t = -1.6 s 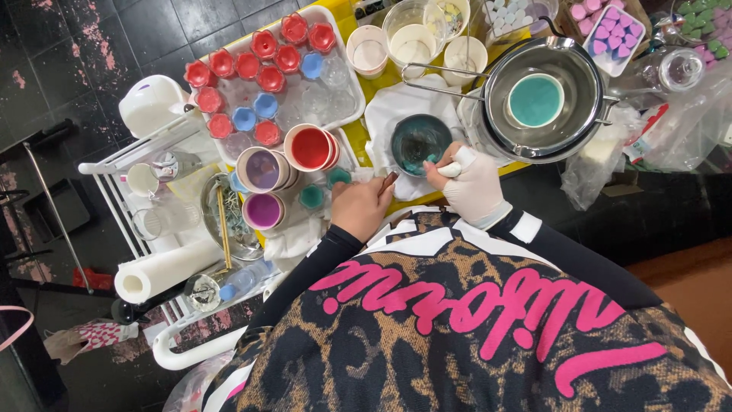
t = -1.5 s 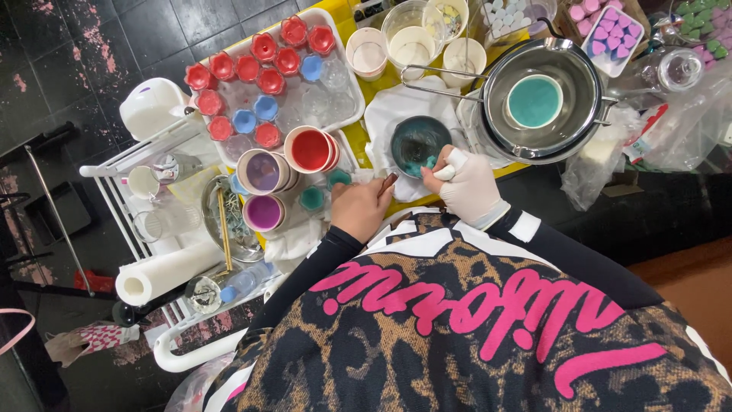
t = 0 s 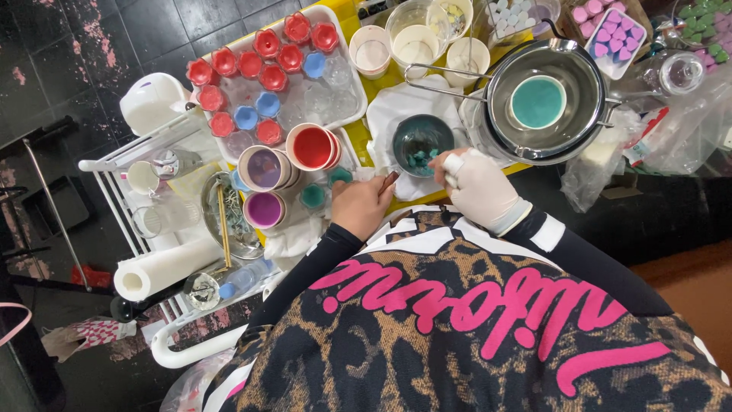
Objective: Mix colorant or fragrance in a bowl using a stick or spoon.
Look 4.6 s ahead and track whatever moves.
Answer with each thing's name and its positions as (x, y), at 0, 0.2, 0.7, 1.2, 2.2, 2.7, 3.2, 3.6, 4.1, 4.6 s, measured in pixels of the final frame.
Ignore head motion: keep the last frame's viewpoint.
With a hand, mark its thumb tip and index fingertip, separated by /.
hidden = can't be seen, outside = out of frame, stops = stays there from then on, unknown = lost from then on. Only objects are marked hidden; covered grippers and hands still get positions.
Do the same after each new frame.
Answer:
white plastic spoon: (435, 164) (439, 162) (445, 168) (446, 166) (443, 161) (437, 159) (429, 158) (438, 167) (438, 173) (421, 170)
left hand: (393, 188)/(381, 193) (392, 188)/(382, 193) (394, 188)/(382, 193) (393, 189)/(381, 195) (395, 189)/(381, 196) (394, 189)/(382, 194) (394, 188)/(382, 195) (390, 189)/(381, 194) (387, 192)/(379, 195) (385, 188)/(374, 177)
right hand: (446, 181)/(442, 176) (437, 170)/(449, 161) (435, 172)/(451, 173) (441, 172)/(454, 168) (447, 172)/(451, 162) (444, 177)/(442, 167) (438, 181)/(436, 175) (453, 193)/(448, 185) (449, 198)/(442, 185) (430, 199)/(434, 188)

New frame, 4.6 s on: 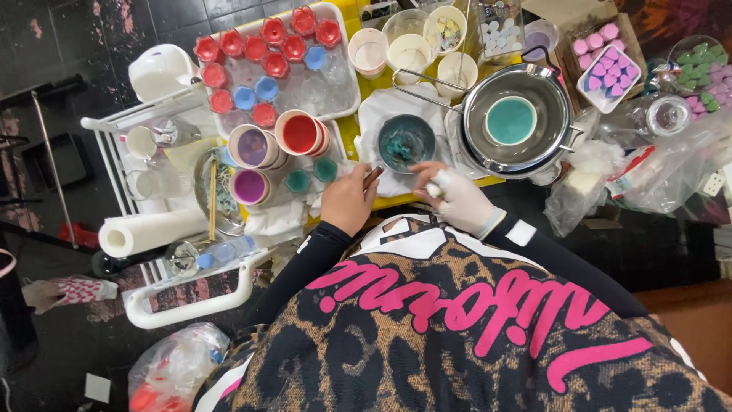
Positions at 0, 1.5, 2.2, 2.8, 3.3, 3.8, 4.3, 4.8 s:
white plastic spoon: (412, 167) (422, 165) (421, 160) (420, 165) (421, 156) (423, 162) (413, 167) (426, 154)
right hand: (417, 197)/(422, 186) (427, 193)/(431, 186) (420, 181)/(426, 174) (418, 181)/(426, 178) (423, 178)/(428, 173) (423, 171)/(432, 164) (413, 184)/(422, 179) (427, 169)/(440, 167)

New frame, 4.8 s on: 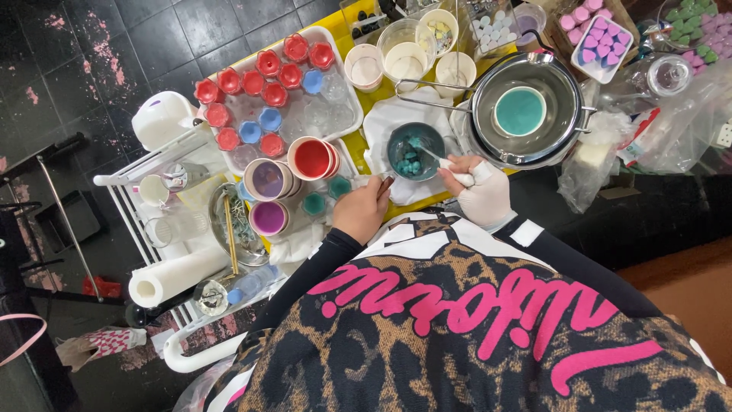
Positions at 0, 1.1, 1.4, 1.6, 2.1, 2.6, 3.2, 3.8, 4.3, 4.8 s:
white plastic spoon: (438, 159) (439, 173) (441, 171) (440, 173) (434, 172) (427, 163) (429, 173) (426, 163) (427, 169) (419, 166)
right hand: (442, 174)/(454, 170) (440, 183)/(446, 175) (445, 183)/(453, 178) (442, 181)/(455, 176) (433, 174)/(450, 173) (426, 165)/(440, 161) (426, 178)/(441, 180) (421, 163)/(434, 161) (421, 170)/(436, 173) (417, 173)/(425, 166)

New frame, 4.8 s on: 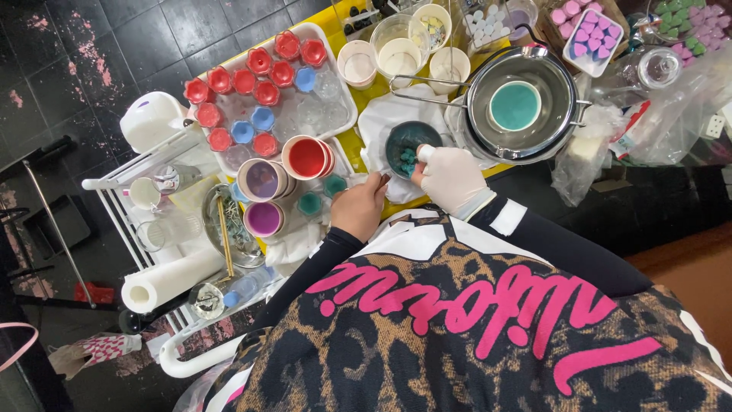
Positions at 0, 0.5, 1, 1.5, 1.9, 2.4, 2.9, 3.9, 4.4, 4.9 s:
white plastic spoon: (417, 164) (422, 163) (424, 165) (425, 166) (429, 167) (426, 172) (423, 165) (429, 168) (436, 167) (435, 168)
right hand: (415, 170)/(423, 164) (421, 168)/(433, 162) (420, 169)/(436, 167) (425, 171)/(436, 160) (419, 177)/(435, 160) (419, 179)/(430, 169) (417, 166)/(430, 158) (430, 172)/(439, 167) (437, 169)/(447, 163) (436, 175)/(446, 168)

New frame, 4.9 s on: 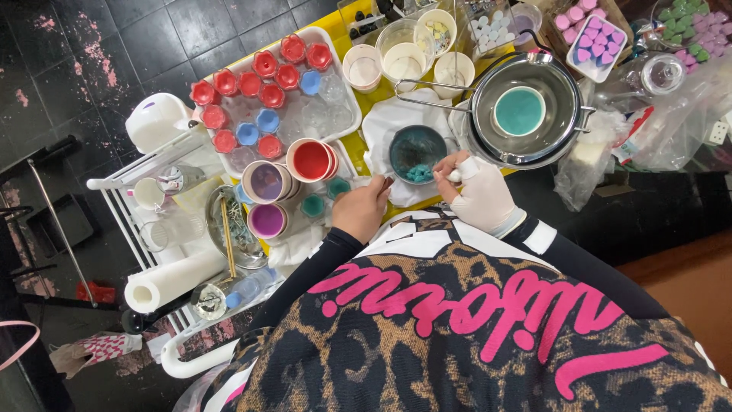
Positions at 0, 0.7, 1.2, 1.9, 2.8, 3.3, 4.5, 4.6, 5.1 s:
white plastic spoon: (437, 172) (435, 174) (434, 173) (439, 163) (431, 162) (418, 171) (430, 171) (429, 167) (423, 163)
right hand: (437, 178)/(448, 172) (433, 178)/(441, 173) (429, 174)/(442, 168) (440, 172)/(444, 155) (423, 162)/(436, 159) (439, 201)/(426, 188) (431, 177)/(440, 171) (432, 174)/(441, 169) (441, 186)/(435, 181)

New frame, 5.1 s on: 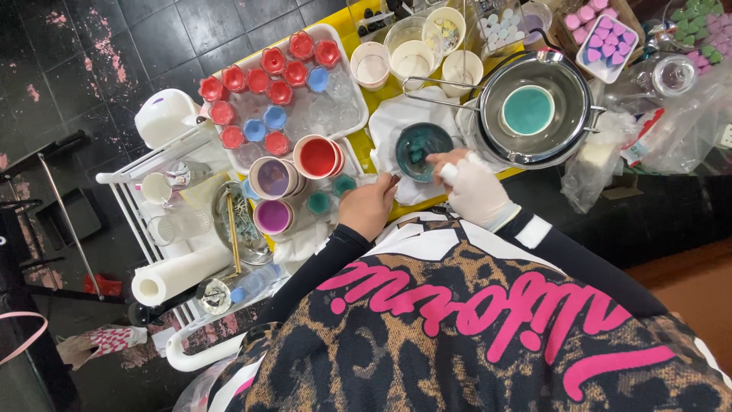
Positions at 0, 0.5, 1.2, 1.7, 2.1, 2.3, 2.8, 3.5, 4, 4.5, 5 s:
white plastic spoon: (429, 160) (433, 177) (440, 164) (431, 168) (421, 166) (429, 167) (436, 176) (455, 189) (460, 190) (451, 181) (457, 178)
right hand: (447, 184)/(440, 179) (443, 203)/(436, 194) (448, 181)/(444, 170) (445, 193)/(439, 184) (437, 190)/(425, 183) (447, 192)/(433, 184) (453, 204)/(442, 192) (470, 208)/(468, 201) (470, 212)/(481, 211) (482, 219)/(479, 213) (486, 217)/(482, 214)

